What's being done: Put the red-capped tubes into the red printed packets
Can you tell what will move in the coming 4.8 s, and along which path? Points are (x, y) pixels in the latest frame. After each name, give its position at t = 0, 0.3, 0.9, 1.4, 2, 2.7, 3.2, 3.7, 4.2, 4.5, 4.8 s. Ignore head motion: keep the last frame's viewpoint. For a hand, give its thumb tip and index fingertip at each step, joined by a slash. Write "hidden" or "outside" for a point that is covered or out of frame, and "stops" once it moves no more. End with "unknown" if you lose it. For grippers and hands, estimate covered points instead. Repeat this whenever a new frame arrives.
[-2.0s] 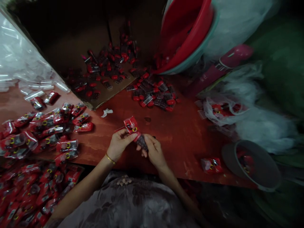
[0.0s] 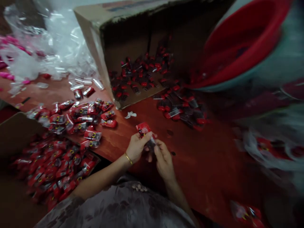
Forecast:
red printed packet: hidden hidden (142, 142) (145, 143) (148, 137) (145, 133) (148, 138) (152, 138) (155, 142) (155, 139) (152, 133)
red-capped tube: hidden hidden hidden (172, 135) (171, 137) (173, 130) (177, 138) (179, 154) (164, 158) (162, 155) (159, 146)
left hand: (153, 133)/(157, 137) (150, 139)/(152, 142) (126, 125)/(126, 119) (146, 139)/(148, 135) (148, 138)/(149, 136) (147, 131)/(143, 134) (149, 132)/(148, 134) (152, 134)/(153, 138) (157, 137)/(153, 141) (159, 142)/(156, 140) (157, 139)/(156, 140)
right hand: (155, 145)/(151, 143) (147, 142)/(149, 145) (170, 124)/(167, 115) (161, 141)/(161, 136) (152, 140)/(147, 141) (170, 138)/(160, 133) (189, 152)/(173, 142) (181, 159)/(179, 151) (163, 165)/(162, 155) (160, 161)/(160, 152) (156, 151)/(157, 144)

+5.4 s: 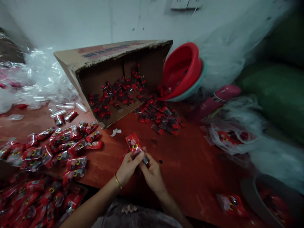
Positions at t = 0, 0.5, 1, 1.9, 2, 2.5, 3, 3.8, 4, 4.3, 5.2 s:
red printed packet: (134, 144) (133, 147) (119, 143) hidden hidden hidden hidden hidden hidden hidden hidden
red-capped tube: (142, 156) (140, 154) (122, 145) hidden hidden hidden hidden hidden hidden hidden hidden
red printed packet: hidden hidden hidden (132, 158) (133, 158) (140, 149) (143, 147) (132, 146) (131, 146) (132, 147) (136, 153)
red-capped tube: hidden hidden hidden (157, 141) (157, 141) (157, 141) (157, 141) (161, 148) (162, 148) (162, 148) (153, 164)
left hand: (143, 151)/(146, 150) (137, 147)/(140, 153) (123, 144)/(124, 146) (134, 157)/(134, 152) (133, 157)/(135, 151) (135, 153)/(137, 153) (134, 151)/(132, 141) (134, 144)/(132, 146) (134, 144)/(131, 146) (134, 145)/(131, 147) (138, 149)/(137, 151)
right hand: (139, 160)/(137, 157) (138, 159)/(138, 156) (134, 145)/(134, 148) (151, 159)/(149, 154) (144, 160)/(142, 155) (142, 153)/(140, 164) (146, 150)/(143, 158) (156, 149)/(158, 144) (156, 151)/(166, 144) (160, 152)/(165, 148) (154, 171)/(153, 158)

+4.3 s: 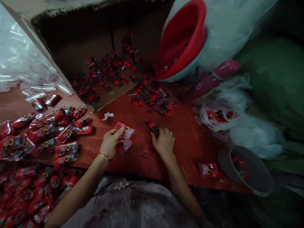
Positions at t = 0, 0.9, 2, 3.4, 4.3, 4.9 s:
red printed packet: (124, 130) (129, 135) (127, 132) (123, 133) hidden hidden
red-capped tube: (154, 129) (145, 145) (140, 139) (129, 137) hidden hidden
left hand: (126, 128)/(124, 130) (131, 132)/(130, 134) (136, 136)/(135, 138) (128, 134)/(130, 136) (34, 133)/(58, 127) (126, 135)/(127, 133)
right hand: (152, 133)/(158, 129) (147, 151)/(146, 140) (139, 145)/(140, 136) (132, 143)/(130, 135) (160, 112)/(162, 105) (146, 135)/(146, 129)

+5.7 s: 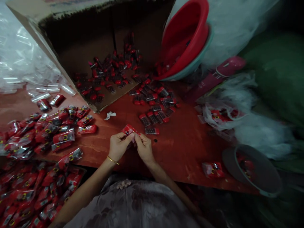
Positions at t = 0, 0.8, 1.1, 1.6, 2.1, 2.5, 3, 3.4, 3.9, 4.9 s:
red printed packet: (131, 132) (123, 129) (126, 132) (129, 131) (128, 126) (129, 127) (124, 128) (126, 126) (126, 132) hidden
red-capped tube: (144, 120) (144, 128) (139, 146) (139, 142) (134, 137) (135, 136) (131, 134) (130, 132) (128, 134) hidden
left hand: (134, 135)/(134, 137) (122, 125)/(120, 129) (127, 128)/(127, 130) (134, 136)/(131, 131) (131, 132)/(132, 135) (127, 130)/(132, 136) (132, 130)/(135, 131) (136, 132)/(141, 131) (133, 133)/(138, 139) (112, 115)/(114, 116)
right hand: (135, 133)/(134, 142) (143, 132)/(143, 128) (137, 151)/(138, 151) (136, 145)/(136, 145) (133, 139)/(132, 139) (134, 139)/(132, 138) (133, 140)/(132, 137) (135, 138)/(133, 137) (132, 139)/(133, 143) (148, 135)/(150, 130)

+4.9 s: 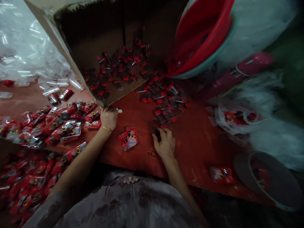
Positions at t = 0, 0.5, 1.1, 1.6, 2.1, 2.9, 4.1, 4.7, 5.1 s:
red printed packet: (132, 136) (133, 136) (143, 122) (151, 120) (143, 125) (139, 127) (143, 128) stops
red-capped tube: (157, 134) (158, 134) (163, 129) (163, 129) (163, 129) (165, 130) (154, 142) (153, 137) (153, 137)
left hand: (118, 112)/(120, 113) (134, 131)/(134, 127) (142, 129)/(139, 118) (141, 128)/(138, 130) (142, 125)/(143, 127) (141, 121)/(138, 125) (148, 130)/(146, 131) (150, 133)/(150, 134) (150, 134)/(149, 135)
right hand: (154, 134)/(157, 128) (154, 134)/(157, 128) (145, 127)/(142, 130) (151, 124)/(150, 133) (147, 127)/(147, 136) (162, 132)/(169, 127) (154, 146)/(151, 145) (152, 140)/(148, 139) (152, 140)/(149, 140)

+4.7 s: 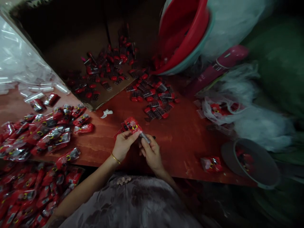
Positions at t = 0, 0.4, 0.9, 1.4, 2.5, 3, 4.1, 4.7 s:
red printed packet: (133, 127) (134, 128) (129, 129) (123, 128) hidden hidden hidden hidden
red-capped tube: (143, 136) (143, 136) (138, 137) (127, 131) hidden hidden hidden hidden
red-capped tube: (150, 113) (150, 113) (150, 113) (150, 113) (151, 125) (153, 127) (149, 143) (143, 139)
left hand: (140, 133)/(140, 133) (140, 134)/(139, 135) (140, 133)/(143, 132) (132, 135)/(134, 133) (131, 130)/(133, 126) (136, 131)/(135, 130) (131, 127)/(129, 129) (135, 132)/(134, 128)
right hand: (142, 139)/(140, 138) (143, 139)/(140, 139) (137, 142)/(135, 139) (125, 138)/(130, 141) (144, 132)/(144, 126) (138, 131)/(137, 138) (152, 145)/(150, 142) (146, 141)/(144, 140)

